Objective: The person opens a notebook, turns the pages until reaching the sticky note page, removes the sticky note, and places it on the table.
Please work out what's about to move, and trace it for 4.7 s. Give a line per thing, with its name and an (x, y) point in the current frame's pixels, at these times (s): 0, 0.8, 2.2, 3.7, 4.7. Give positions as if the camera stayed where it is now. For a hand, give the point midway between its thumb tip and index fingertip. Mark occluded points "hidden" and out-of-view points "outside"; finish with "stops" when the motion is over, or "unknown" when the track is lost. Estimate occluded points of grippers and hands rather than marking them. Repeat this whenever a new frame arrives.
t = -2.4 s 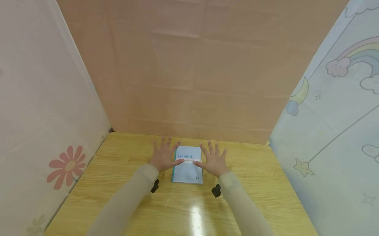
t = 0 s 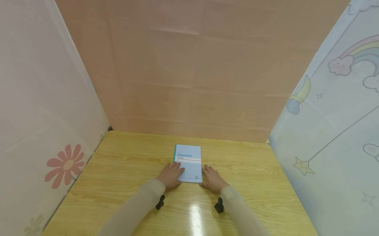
light blue notebook: (188, 163) (187, 162) (187, 161) (175, 162) (173, 161)
left hand: (186, 178) (201, 179) (203, 175) (157, 165) (151, 175)

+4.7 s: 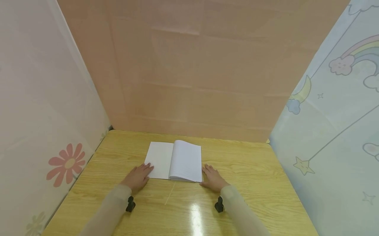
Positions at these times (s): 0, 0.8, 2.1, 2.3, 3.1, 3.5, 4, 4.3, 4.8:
left hand: (152, 174) (193, 165) (198, 181) (198, 180) (193, 175) (179, 170) (157, 170) (153, 173) (154, 172)

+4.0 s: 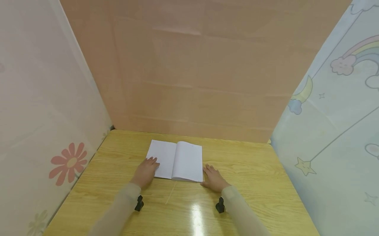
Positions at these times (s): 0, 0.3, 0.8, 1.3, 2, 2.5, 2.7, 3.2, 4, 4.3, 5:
left hand: (158, 169) (153, 173) (155, 171) (193, 159) (202, 172) (201, 173) (201, 173) (200, 170) (178, 161) (165, 163) (156, 168)

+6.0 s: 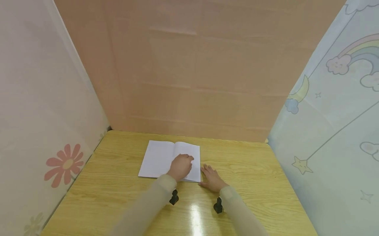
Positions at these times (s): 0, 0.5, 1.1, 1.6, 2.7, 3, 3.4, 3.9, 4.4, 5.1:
left hand: (194, 164) (203, 175) (201, 175) (201, 175) (173, 157) (158, 162) (153, 169) (153, 170) (154, 168) (155, 174)

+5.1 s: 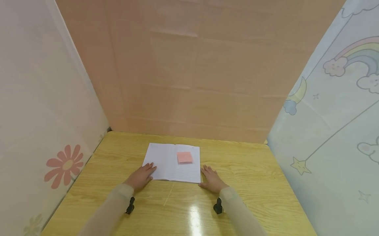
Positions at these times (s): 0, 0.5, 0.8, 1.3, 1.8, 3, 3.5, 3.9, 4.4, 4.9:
right hand: (202, 178) (203, 178) (201, 166) (191, 158) (192, 160) stops

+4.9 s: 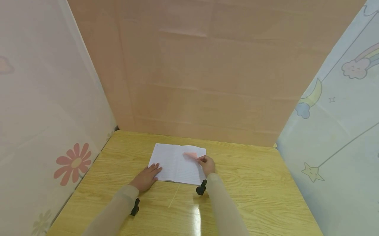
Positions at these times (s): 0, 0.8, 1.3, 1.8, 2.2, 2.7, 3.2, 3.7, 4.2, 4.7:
pink sticky note: (191, 155) (193, 154) (198, 155) (214, 156) (218, 161) (213, 166) (213, 168) stops
right hand: (200, 162) (202, 162) (207, 160) (222, 161) (227, 166) (224, 172) (223, 175) stops

